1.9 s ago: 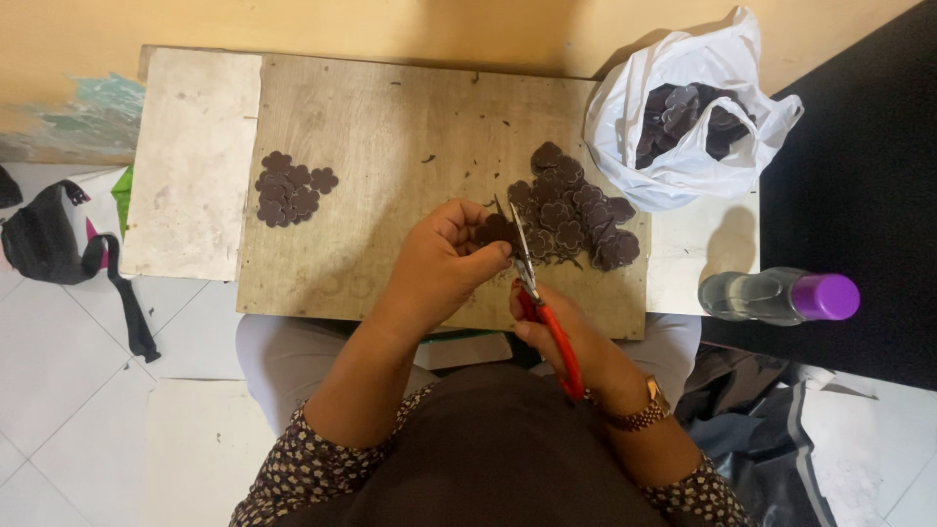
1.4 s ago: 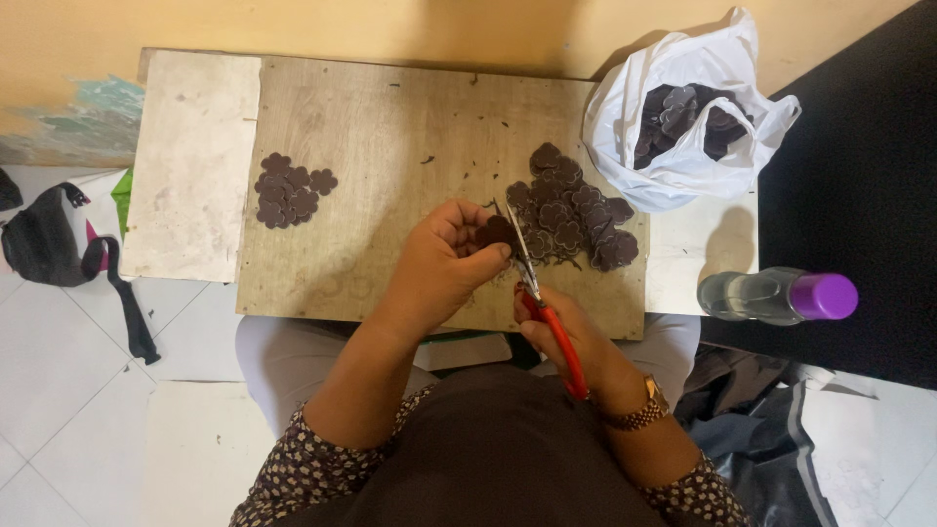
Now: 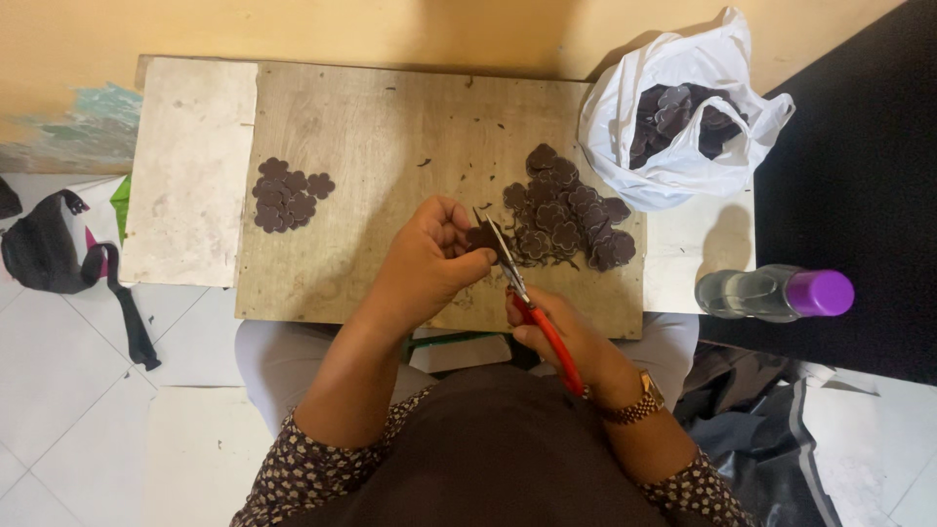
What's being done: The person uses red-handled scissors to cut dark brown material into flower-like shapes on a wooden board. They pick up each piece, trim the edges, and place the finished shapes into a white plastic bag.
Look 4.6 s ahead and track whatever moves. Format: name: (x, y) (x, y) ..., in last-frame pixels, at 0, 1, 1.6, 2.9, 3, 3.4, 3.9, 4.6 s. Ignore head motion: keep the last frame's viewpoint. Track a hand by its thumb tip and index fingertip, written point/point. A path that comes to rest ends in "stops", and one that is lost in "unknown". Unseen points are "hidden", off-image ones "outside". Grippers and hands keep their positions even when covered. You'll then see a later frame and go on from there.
dark brown flower-shaped piece: (483, 240) (492, 241) (491, 245) (504, 243) stops
left hand: (490, 254)/(472, 231) (496, 253)/(482, 232) (499, 260)/(487, 236) (506, 252)/(500, 243) stops
right hand: (512, 334)/(523, 326) (518, 338)/(517, 324) (514, 342)/(512, 321) (517, 339)/(506, 308) (515, 338)/(504, 311) (520, 347)/(515, 321) (521, 343)/(508, 310) (521, 341)/(511, 317)

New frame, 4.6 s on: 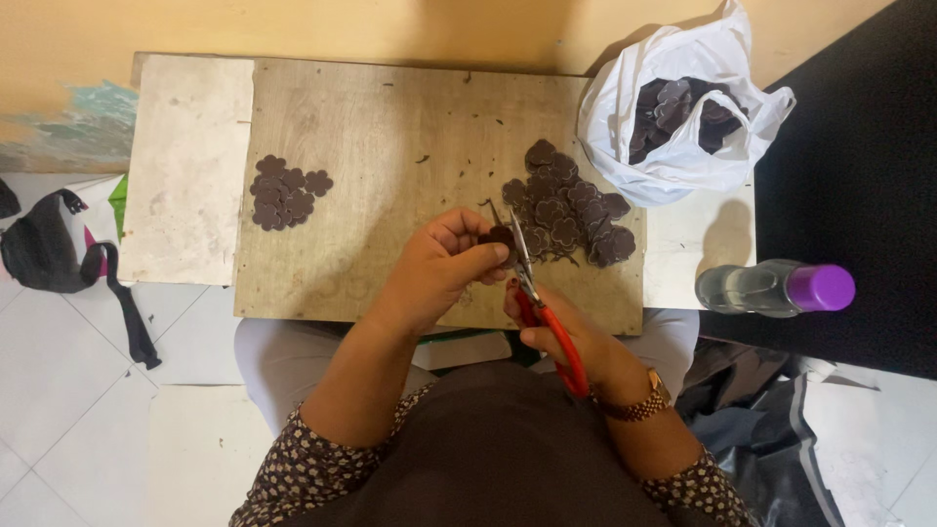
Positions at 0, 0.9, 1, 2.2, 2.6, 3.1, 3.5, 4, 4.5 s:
dark brown flower-shaped piece: (498, 242) (510, 246) (510, 246) (516, 255) (518, 251) (514, 249) (508, 250) (500, 253) (498, 256)
left hand: (499, 249)/(494, 242) (514, 254)/(513, 246) (515, 257)/(514, 248) (512, 247)/(509, 244) (510, 244)/(510, 242) (508, 241)/(508, 239) (501, 241)/(501, 237) stops

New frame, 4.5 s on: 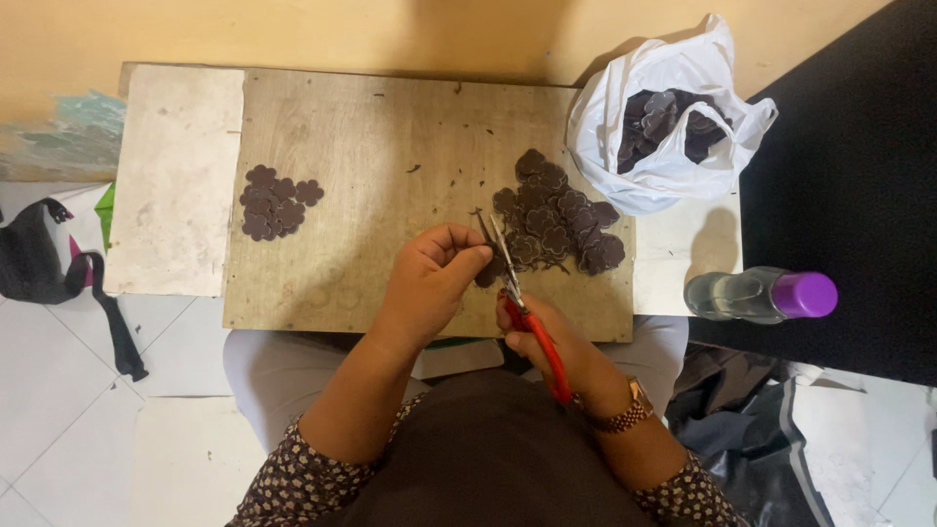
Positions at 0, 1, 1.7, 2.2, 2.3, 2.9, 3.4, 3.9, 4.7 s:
dark brown flower-shaped piece: (489, 265) (483, 267) (472, 259) (460, 241) (464, 241) (473, 248) stops
left hand: (484, 249)/(488, 249) (481, 250)/(484, 250) (475, 249)/(477, 244) (468, 248)/(475, 228) (468, 250)/(472, 226) (480, 250)/(476, 248) stops

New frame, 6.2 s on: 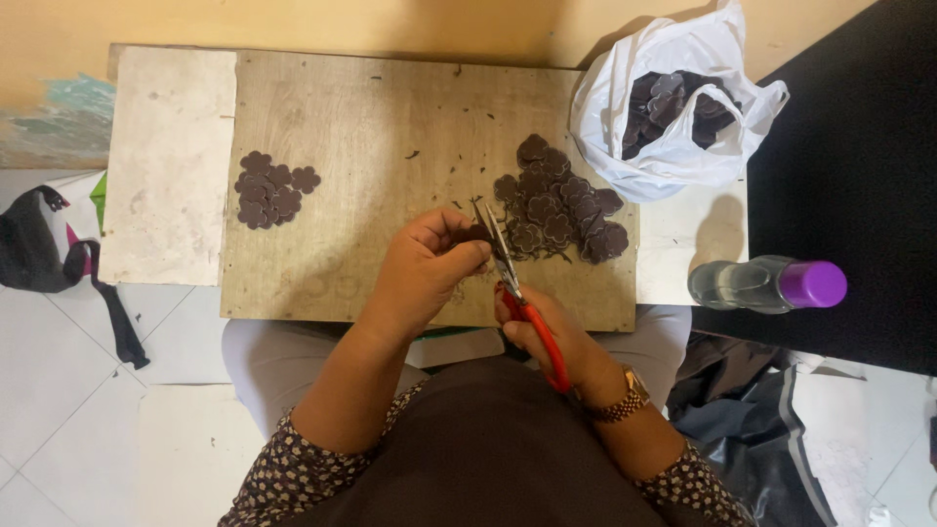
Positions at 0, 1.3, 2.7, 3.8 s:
red-handled scissors: (517, 294) (572, 260) (590, 254) (603, 270)
left hand: (482, 246)/(479, 237) (449, 223)/(494, 215) (438, 273)/(376, 202) (535, 187)/(514, 151)
right hand: (504, 332)/(507, 324) (551, 267)/(554, 271) (564, 257)/(568, 267) (576, 261)/(573, 266)

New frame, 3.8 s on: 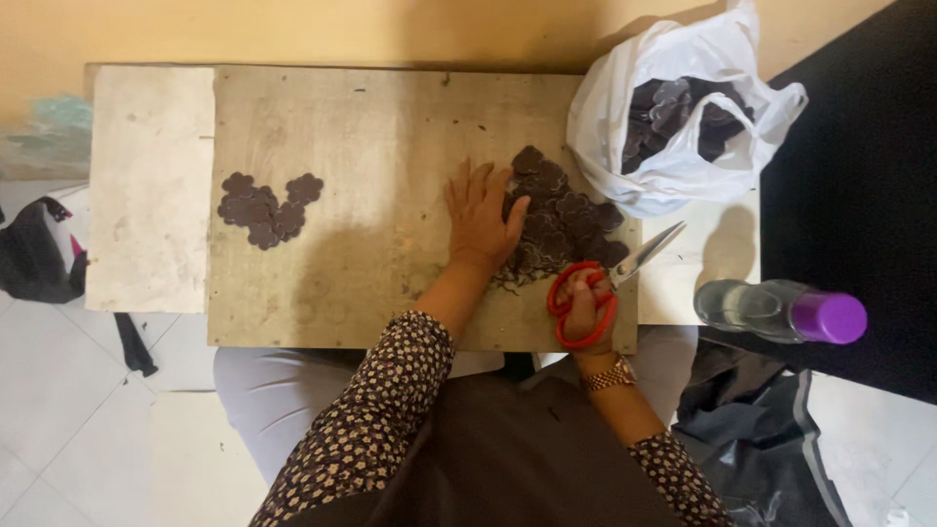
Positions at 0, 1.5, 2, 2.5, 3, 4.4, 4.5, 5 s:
red-handled scissors: (605, 284) (614, 192) (629, 261) (605, 263) (596, 258) (530, 297) (531, 295) (535, 290)
dark brown rough-edged piece: hidden (490, 219) (496, 283) (495, 282) (498, 262) (498, 216) (495, 220) (485, 223)
left hand: (533, 197)/(510, 159) (462, 234)/(451, 198) (461, 288)/(449, 304) (463, 286)/(460, 279) (475, 274)/(486, 266) (492, 234)/(485, 224) (495, 235)/(486, 226) (486, 231)/(480, 220)
right hand: (577, 274)/(573, 279) (521, 228)/(551, 215) (555, 304)/(566, 270) (524, 281)/(544, 271) (523, 283)/(547, 273) (486, 327)/(486, 296) (488, 323)/(487, 295) (490, 319)/(492, 292)

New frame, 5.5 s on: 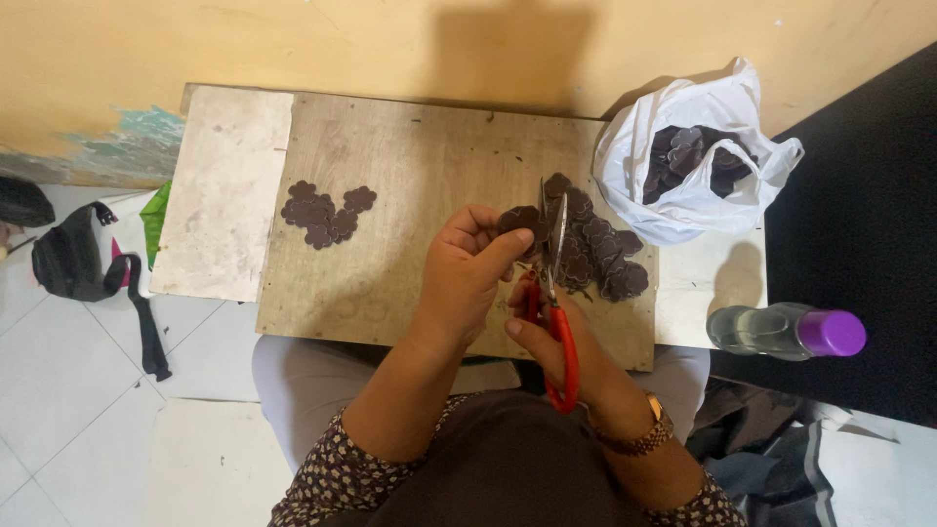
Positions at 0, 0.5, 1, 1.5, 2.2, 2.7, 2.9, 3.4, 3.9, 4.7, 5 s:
dark brown rough-edged piece: (521, 227) (530, 233) (538, 240) (528, 238) (518, 240) (522, 237) (520, 234) (521, 230) (523, 238) stops
left hand: (521, 233)/(512, 226) (531, 239)/(516, 242) (538, 246)/(519, 252) (528, 243)/(508, 249) (517, 244)/(502, 245) (522, 239)/(508, 238) (521, 237)/(509, 235) (522, 238)/(511, 232) (527, 244)/(516, 237) (532, 246)/(521, 242) (534, 247)/(522, 242)
right hand: (510, 325)/(511, 301) (515, 322)/(517, 295) (529, 313)/(525, 306) (529, 312)/(525, 309) (531, 318)/(534, 323) (538, 316)/(536, 322) (538, 317)/(537, 324) (537, 319)/(538, 326) (536, 329)/(533, 323) stops

